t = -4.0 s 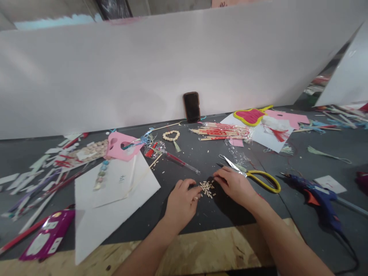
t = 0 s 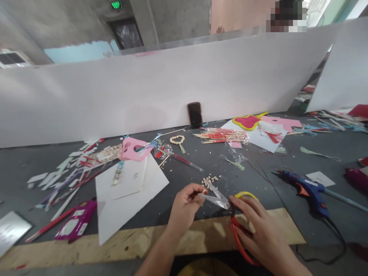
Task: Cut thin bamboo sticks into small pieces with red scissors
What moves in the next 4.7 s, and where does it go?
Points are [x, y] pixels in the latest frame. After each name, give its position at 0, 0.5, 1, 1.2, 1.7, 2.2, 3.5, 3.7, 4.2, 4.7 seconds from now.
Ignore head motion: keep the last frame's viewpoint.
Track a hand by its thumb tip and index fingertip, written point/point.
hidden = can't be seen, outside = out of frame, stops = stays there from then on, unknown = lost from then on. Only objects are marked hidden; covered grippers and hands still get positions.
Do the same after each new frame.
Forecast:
scissors with red and yellow handles: [231, 209] [229, 212] [232, 210] [232, 212] [231, 213] [231, 213] [233, 214] stops
thin bamboo stick: [201, 196] [204, 198] [208, 195] [208, 197] [210, 200] stops
left hand: [206, 195]/[207, 193] [210, 198]/[211, 199] [212, 196]/[212, 198] [212, 197]/[213, 198] [215, 200]/[215, 201] [215, 200]/[216, 202] stops
right hand: [237, 218]/[230, 198] [233, 220]/[227, 199] [236, 218]/[230, 198] [236, 220]/[229, 199] [237, 222]/[233, 199] [234, 222]/[233, 205] [231, 226]/[234, 205] [230, 225]/[235, 208] [231, 225]/[236, 213] [231, 227]/[235, 207]

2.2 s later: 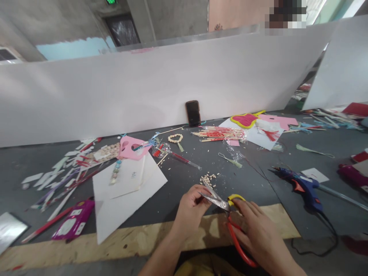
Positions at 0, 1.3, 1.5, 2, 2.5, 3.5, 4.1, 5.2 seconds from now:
right hand: [231, 219]/[231, 202] [228, 222]/[232, 202] [228, 221]/[232, 205] [229, 221]/[233, 209] [228, 223]/[232, 203] stops

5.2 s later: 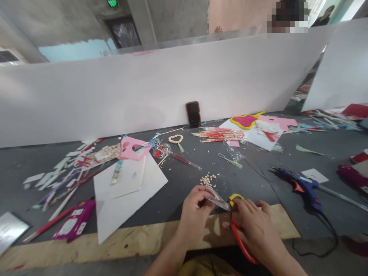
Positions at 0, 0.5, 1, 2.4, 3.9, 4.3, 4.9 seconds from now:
right hand: [230, 217]/[232, 206] [228, 215]/[235, 213] [227, 220]/[232, 205] [227, 212]/[230, 203] [230, 217]/[232, 208] [227, 215]/[231, 210] [227, 222]/[230, 203]

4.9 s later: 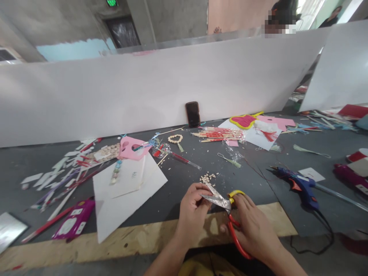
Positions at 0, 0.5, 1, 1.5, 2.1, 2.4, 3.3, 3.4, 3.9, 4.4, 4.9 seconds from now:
right hand: [226, 220]/[229, 202] [226, 212]/[230, 209] [229, 219]/[229, 206] [227, 212]/[229, 206] [227, 214]/[230, 208] [225, 211]/[231, 209] [229, 214]/[231, 201] [228, 216]/[230, 202] [226, 214]/[229, 205] [225, 209]/[230, 206] [225, 215]/[230, 208]

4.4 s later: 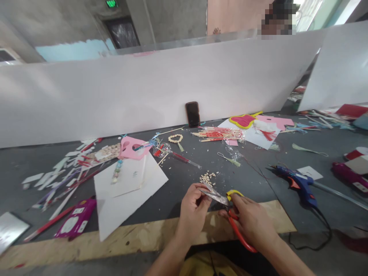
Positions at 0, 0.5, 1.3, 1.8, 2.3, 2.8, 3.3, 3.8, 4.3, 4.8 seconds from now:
right hand: [225, 207]/[230, 204] [225, 213]/[230, 205] [222, 206]/[226, 200] [224, 209]/[226, 199] [222, 211]/[225, 197] [223, 205]/[226, 199] [227, 210]/[226, 195] [220, 203]/[224, 197] stops

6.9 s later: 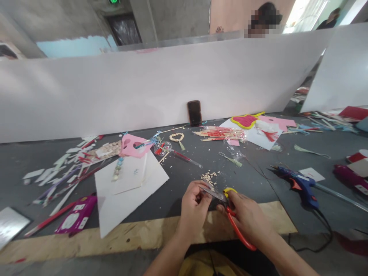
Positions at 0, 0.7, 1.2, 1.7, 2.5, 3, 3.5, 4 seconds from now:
right hand: [221, 203]/[226, 204] [220, 204]/[224, 203] [218, 207]/[224, 211] [223, 209]/[225, 194] [220, 204]/[224, 205] [228, 207]/[225, 191] [222, 201]/[226, 200] [226, 209]/[226, 195]

